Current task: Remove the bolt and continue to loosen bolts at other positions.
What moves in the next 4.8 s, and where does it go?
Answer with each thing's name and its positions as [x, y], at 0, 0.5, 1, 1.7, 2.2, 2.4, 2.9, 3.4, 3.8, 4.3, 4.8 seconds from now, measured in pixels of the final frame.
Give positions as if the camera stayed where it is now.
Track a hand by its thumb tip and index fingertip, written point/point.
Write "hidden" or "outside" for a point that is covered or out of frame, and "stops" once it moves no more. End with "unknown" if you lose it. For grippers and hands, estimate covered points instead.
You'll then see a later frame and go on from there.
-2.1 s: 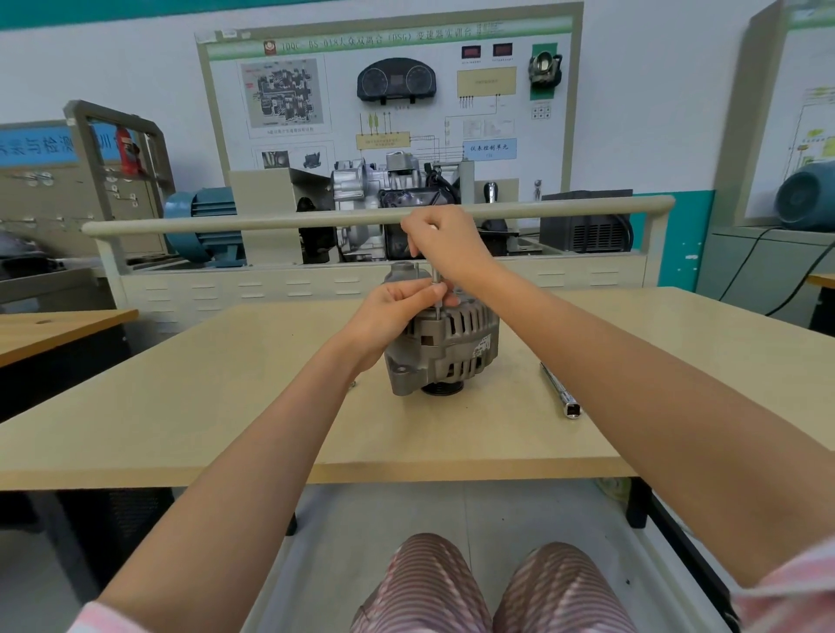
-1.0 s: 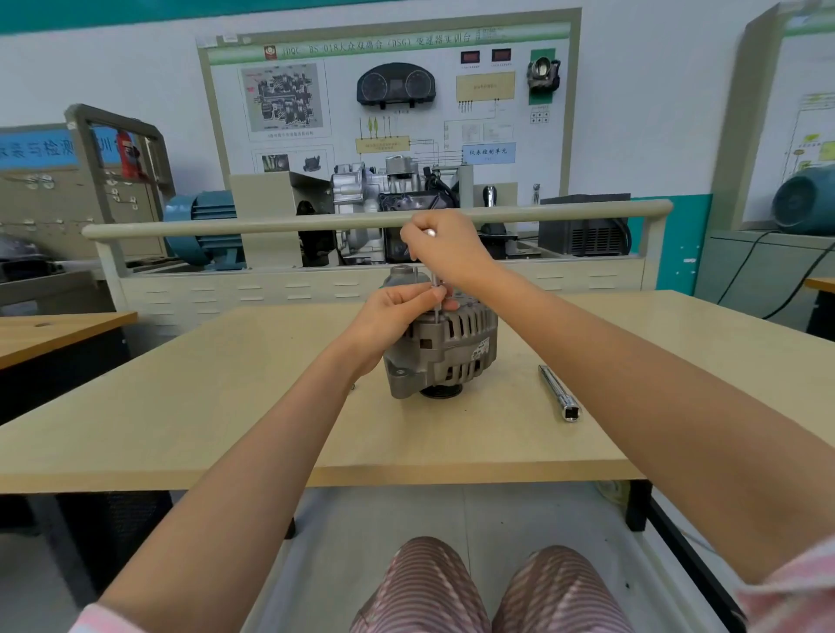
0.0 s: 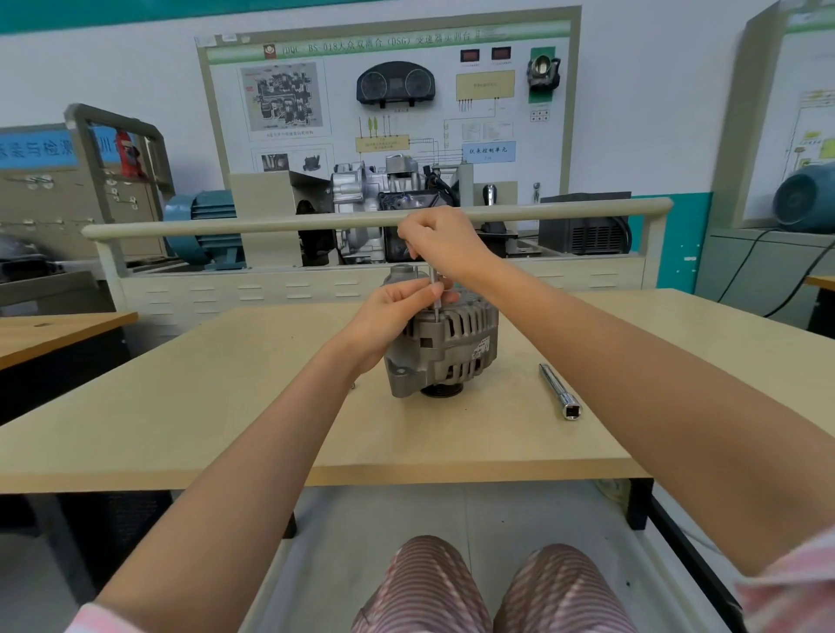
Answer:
ratchet wrench with green and gray handle: [432, 265] [499, 228] [432, 233] [430, 230] [432, 231] [499, 226] [430, 229] [501, 225] [489, 224] [429, 230] [496, 223]
left hand: [440, 286]/[455, 287] [439, 293]/[452, 302] [443, 289]/[459, 290] [440, 290]/[458, 293] [443, 292]/[456, 297] [436, 299]/[445, 307] [443, 290]/[461, 295] [437, 298]/[447, 307] [441, 288]/[457, 296] [444, 290]/[459, 297] [440, 296]/[450, 304]
right hand: [402, 224]/[415, 249] [404, 227]/[422, 241] [409, 218]/[423, 245] [406, 217]/[423, 247] [411, 211]/[415, 248] [414, 230]/[429, 225] [403, 211]/[416, 242] [412, 229]/[429, 226] [401, 223]/[418, 251] [405, 212]/[414, 247] [401, 221]/[420, 244]

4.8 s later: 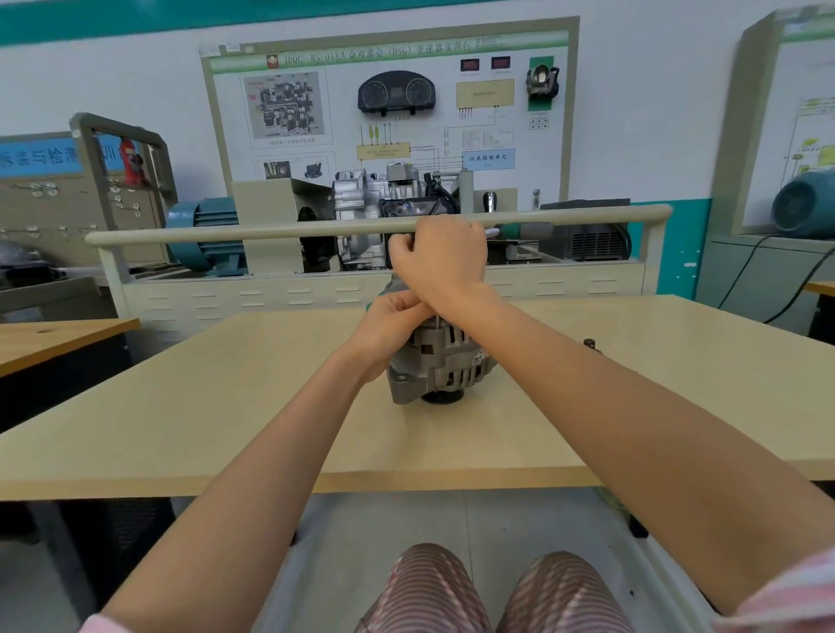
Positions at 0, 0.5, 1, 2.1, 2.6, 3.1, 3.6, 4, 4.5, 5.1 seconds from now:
ratchet wrench with green and gray handle: [496, 231] [435, 248] [497, 233] [495, 231] [433, 273] [499, 234] [432, 269] [496, 233] [480, 225] [431, 238]
right hand: [402, 229]/[420, 251] [423, 199]/[422, 246] [405, 234]/[426, 252] [400, 231]/[424, 255] [397, 229]/[408, 262] [408, 231]/[425, 249] [399, 227]/[416, 254] [414, 233]/[427, 248] [387, 234]/[418, 257] [402, 227]/[426, 250]

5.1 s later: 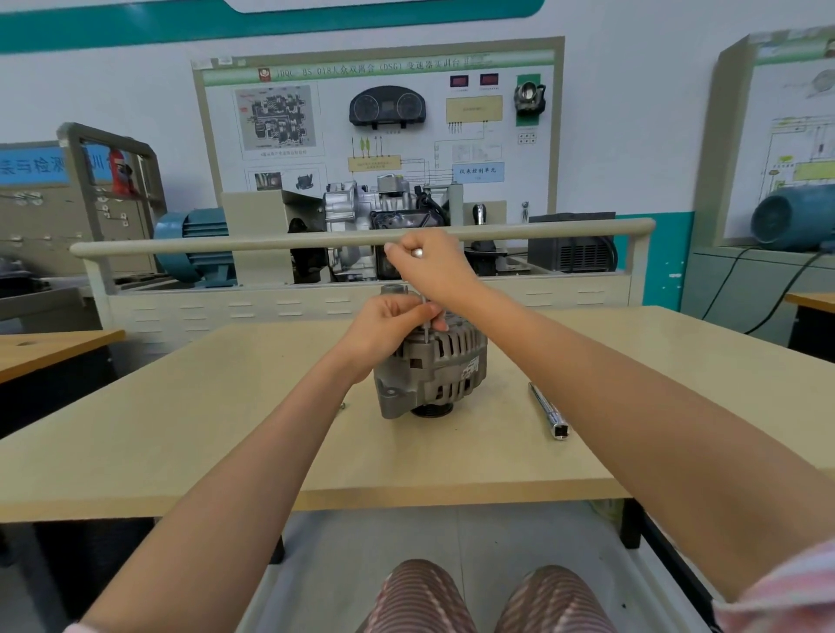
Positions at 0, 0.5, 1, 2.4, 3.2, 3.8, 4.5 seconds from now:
ratchet wrench with green and gray handle: [420, 253] [482, 248] [419, 261] [482, 246] [424, 271] [500, 256] [417, 270]
left hand: [436, 304]/[445, 324] [435, 304]/[447, 329] [436, 306]/[447, 325] [426, 316]/[435, 328] [440, 303]/[452, 316] [423, 323]/[423, 330] [436, 307]/[449, 319]
right hand: [391, 242]/[414, 265] [397, 246]/[411, 268] [395, 240]/[410, 265] [402, 244]/[412, 263] [396, 232]/[409, 261] [408, 254]/[426, 252] [390, 226]/[395, 265]

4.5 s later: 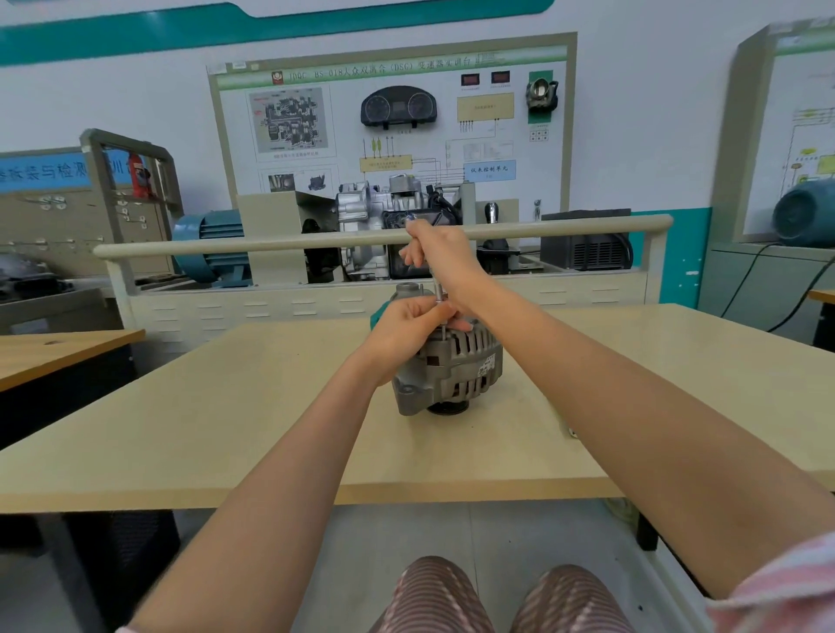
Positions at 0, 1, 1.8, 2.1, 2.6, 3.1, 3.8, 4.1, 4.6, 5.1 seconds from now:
ratchet wrench with green and gray handle: [433, 268] [412, 244] [503, 239] [474, 235] [420, 228] [496, 238] [438, 267] [506, 245] [425, 234] [422, 256]
left hand: [452, 305]/[465, 317] [451, 305]/[465, 318] [432, 326]/[440, 327] [447, 308]/[459, 320] [451, 307]/[465, 318] [441, 315]/[449, 324] [453, 302]/[464, 310] [437, 320]/[448, 326] [454, 305]/[466, 313] [454, 305]/[463, 313]
right hand: [406, 224]/[412, 263] [399, 230]/[406, 263] [414, 248]/[429, 248] [407, 234]/[423, 267] [410, 224]/[423, 260] [409, 237]/[421, 268] [419, 224]/[424, 259] [424, 246]/[434, 245] [408, 230]/[425, 263] [413, 225]/[421, 254]

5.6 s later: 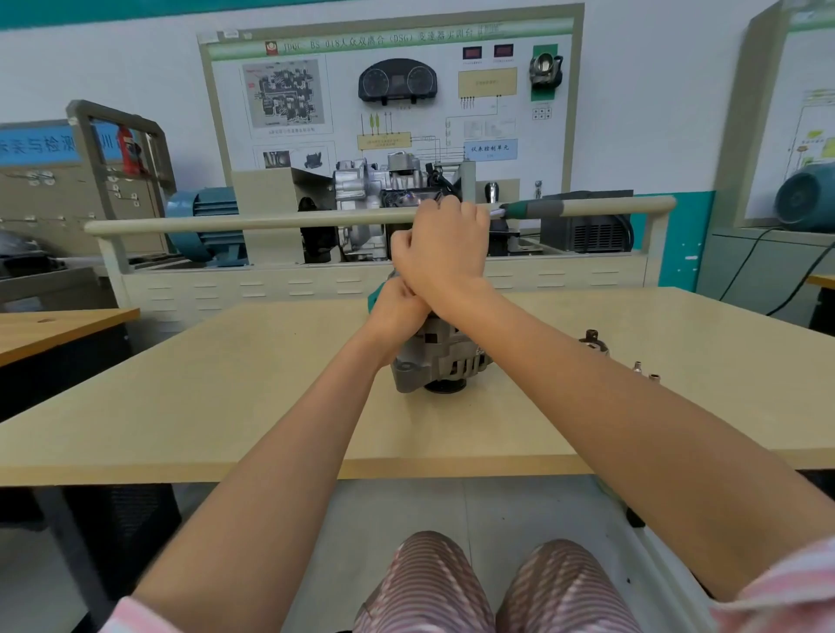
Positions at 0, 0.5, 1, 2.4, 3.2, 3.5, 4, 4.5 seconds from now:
ratchet wrench with green and gray handle: [498, 213] [430, 236] [389, 221] [499, 222] [507, 223] [499, 218] [503, 217] [472, 212]
left hand: [428, 297]/[441, 296] [451, 283]/[459, 299] [438, 292]/[452, 300] [455, 279]/[466, 290] [447, 289]/[453, 297] [450, 276]/[469, 280] [451, 283]/[464, 291] [449, 275]/[466, 282]
right hand: [408, 222]/[423, 222] [411, 191]/[423, 225] [381, 205]/[386, 238] [414, 216]/[435, 239] [409, 220]/[430, 223] [405, 224]/[430, 238] [411, 224]/[432, 244] [399, 217]/[424, 237]

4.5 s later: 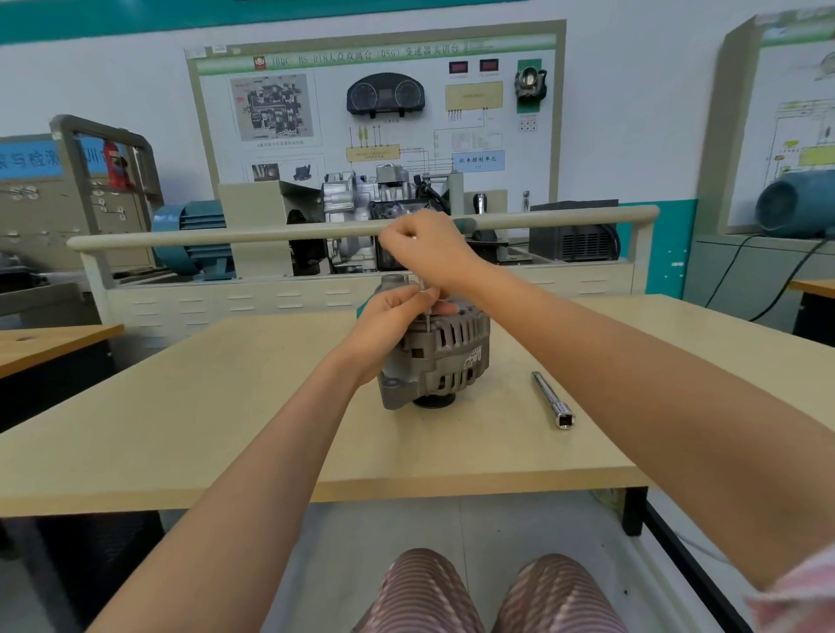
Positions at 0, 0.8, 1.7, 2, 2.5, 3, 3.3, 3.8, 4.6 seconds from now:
ratchet wrench with green and gray handle: [457, 226] [484, 230] [489, 230] [484, 230] [416, 241] [495, 232] [427, 243] [425, 235] [432, 243]
left hand: [435, 289]/[452, 295] [437, 296]/[446, 306] [432, 301]/[440, 310] [439, 295]/[452, 298] [436, 295]/[453, 300] [421, 311]/[432, 320] [440, 296]/[455, 302] [437, 300]/[452, 306] [440, 293]/[453, 291]
right hand: [383, 232]/[408, 252] [387, 234]/[408, 254] [399, 240]/[406, 225] [400, 223]/[409, 254] [410, 206]/[417, 235] [408, 222]/[415, 246] [417, 209]/[413, 247] [408, 218]/[412, 251] [413, 209]/[418, 245]

